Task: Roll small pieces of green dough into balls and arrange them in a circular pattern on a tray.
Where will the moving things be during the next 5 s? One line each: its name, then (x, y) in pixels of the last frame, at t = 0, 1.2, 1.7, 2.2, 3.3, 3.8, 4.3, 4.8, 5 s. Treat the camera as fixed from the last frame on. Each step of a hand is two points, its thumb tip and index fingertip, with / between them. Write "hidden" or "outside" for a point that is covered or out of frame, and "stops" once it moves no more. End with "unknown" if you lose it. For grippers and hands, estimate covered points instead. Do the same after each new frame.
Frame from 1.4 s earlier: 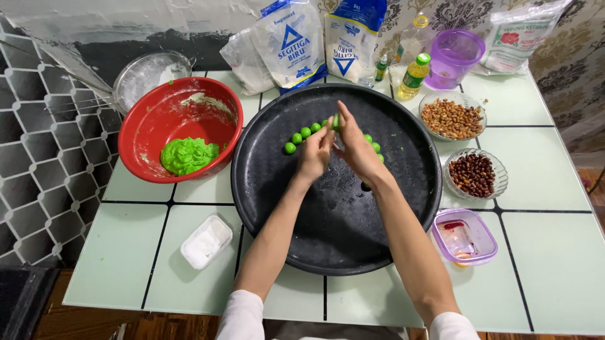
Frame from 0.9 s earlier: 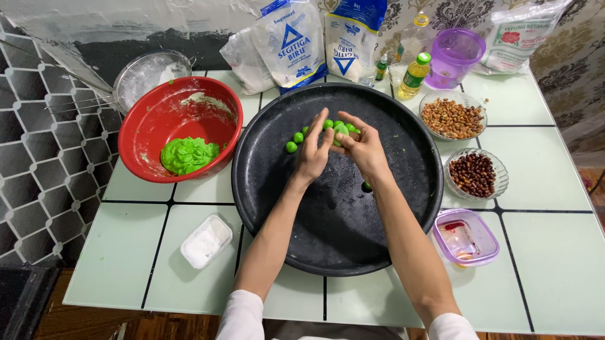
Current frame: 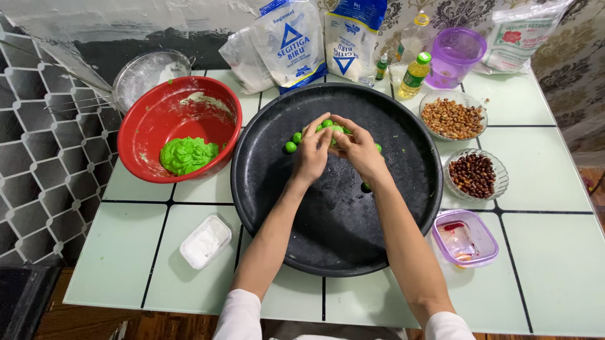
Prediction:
small piece of green dough: (336, 133) (335, 139) (330, 137) (312, 132) (311, 127) (330, 135) (311, 124) (333, 143) (334, 127)
left hand: (329, 129)/(335, 124) (347, 136)/(343, 115) (322, 124)/(331, 123) (310, 119)/(322, 125) (312, 122)/(321, 122) (328, 126)/(335, 121) (315, 122)/(325, 121) (327, 127)/(339, 128) (323, 125)/(339, 120)
right hand: (331, 131)/(331, 113) (337, 134)/(343, 112) (335, 137)/(338, 119) (334, 130)/(336, 114) (344, 127)/(344, 111) (335, 134)/(342, 112) (348, 123)/(344, 112) (332, 140)/(340, 114) (351, 119)/(349, 106)

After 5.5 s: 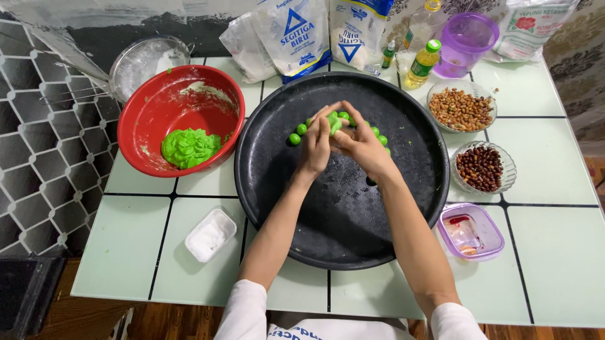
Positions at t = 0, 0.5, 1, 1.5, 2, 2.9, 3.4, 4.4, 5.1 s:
small piece of green dough: (335, 124) (343, 118) (344, 129) (350, 121) (345, 129) (324, 123) (354, 129) hidden hidden
left hand: (323, 117)/(338, 116) (332, 117)/(344, 109) (337, 121)/(344, 116) (338, 119)/(352, 112) (337, 121)/(342, 105) (313, 112)/(329, 108) (344, 128)/(349, 107) (372, 163)/(369, 141) (322, 110)/(317, 78)
right hand: (335, 130)/(341, 103) (357, 117)/(361, 98) (340, 129)/(344, 104) (372, 110)/(368, 98) (342, 136)/(350, 110) (357, 126)/(359, 105) (346, 135)/(352, 108) (385, 85)/(381, 64) (328, 156)/(327, 119)

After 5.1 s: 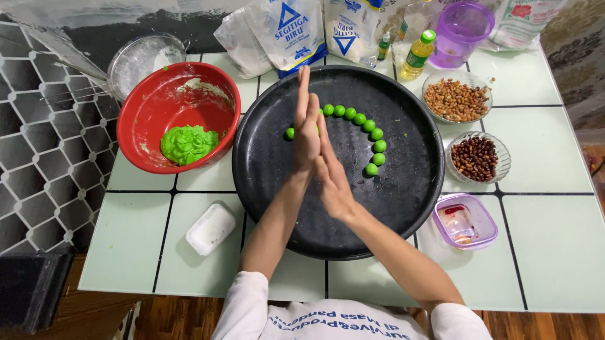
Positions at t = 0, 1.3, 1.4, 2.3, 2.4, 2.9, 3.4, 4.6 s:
small piece of green dough: hidden hidden (325, 136) (365, 133) (362, 132) (346, 126) stops
left hand: (316, 104)/(311, 72) (341, 151)/(349, 106) (332, 118)/(337, 84) (365, 170)/(363, 126) (359, 156)/(364, 119) (352, 127)/(357, 120) (346, 126)/(348, 110) (333, 127)/(343, 109)
right hand: (322, 149)/(322, 113) (364, 104)/(361, 76) (327, 137)/(336, 103) (401, 89)/(395, 65) (393, 93)/(382, 70) (371, 99)/(379, 76) (354, 119)/(353, 103) (341, 134)/(351, 110)

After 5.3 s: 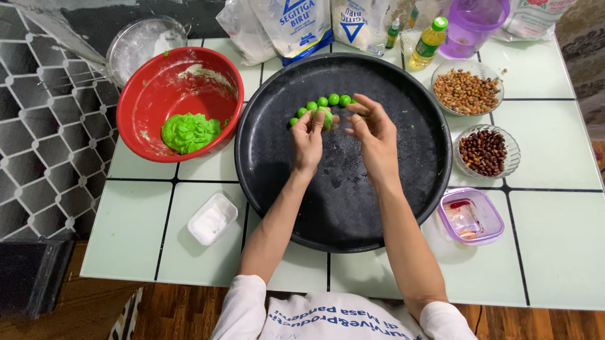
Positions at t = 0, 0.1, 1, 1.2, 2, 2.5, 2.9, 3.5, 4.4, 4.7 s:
small piece of green dough: (324, 119) (329, 121) (320, 115) (347, 118) (319, 115) (344, 121) (316, 114) (347, 131) (323, 129) (321, 127)
left hand: (324, 111)/(331, 108) (326, 112)/(335, 109) (320, 112)/(328, 108) (337, 123)/(339, 97) (317, 114)/(329, 112) (329, 115)/(333, 108) (315, 111)/(322, 107) (344, 126)/(347, 118) (300, 106)/(326, 99) (296, 103)/(323, 96)
right hand: (352, 118)/(352, 94) (343, 122)/(347, 96) (347, 120)/(345, 101) (343, 129)/(349, 95) (350, 116)/(348, 95) (357, 124)/(360, 97) (353, 116)/(346, 98) (338, 137)/(344, 99) (345, 127)/(343, 100) (396, 112)/(369, 92)

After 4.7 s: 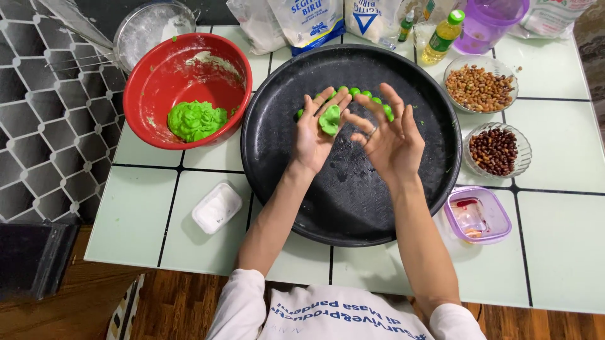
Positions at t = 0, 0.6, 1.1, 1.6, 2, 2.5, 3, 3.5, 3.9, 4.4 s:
small piece of green dough: (330, 120) (325, 129) (339, 129) (332, 128) (335, 131) hidden hidden hidden hidden (374, 129)
left hand: (306, 94)/(333, 88) (318, 100)/(330, 90) (331, 102)/(348, 85) (351, 113)/(362, 99) (367, 120)/(365, 116) (358, 133)/(358, 118) (348, 133)/(360, 112) (365, 143)/(365, 91) (358, 115)/(368, 89) (376, 143)/(378, 108)
right hand: (409, 106)/(382, 85) (424, 107)/(403, 89) (409, 110)/(382, 94) (419, 112)/(404, 95) (403, 118)/(390, 100) (367, 102)/(370, 72) (374, 90)/(386, 62) (402, 84)/(408, 54) (372, 102)/(384, 64) (429, 77)/(427, 53)

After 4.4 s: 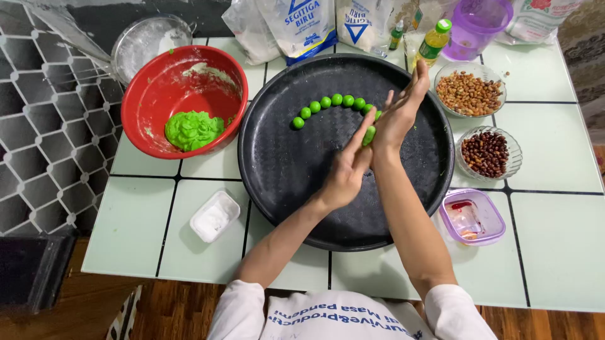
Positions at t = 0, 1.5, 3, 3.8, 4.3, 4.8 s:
small piece of green dough: (369, 135) (348, 125) (352, 116) (348, 132) (320, 121) (342, 126)
left hand: (371, 148)/(372, 115) (338, 119)/(350, 107) (331, 115)/(343, 106) (354, 133)/(347, 107) (322, 116)/(329, 103) (348, 129)/(342, 99)
right hand: (420, 84)/(418, 61) (352, 124)/(352, 104) (362, 121)/(372, 90) (349, 140)/(357, 104) (358, 144)/(347, 105) (349, 133)/(360, 104)

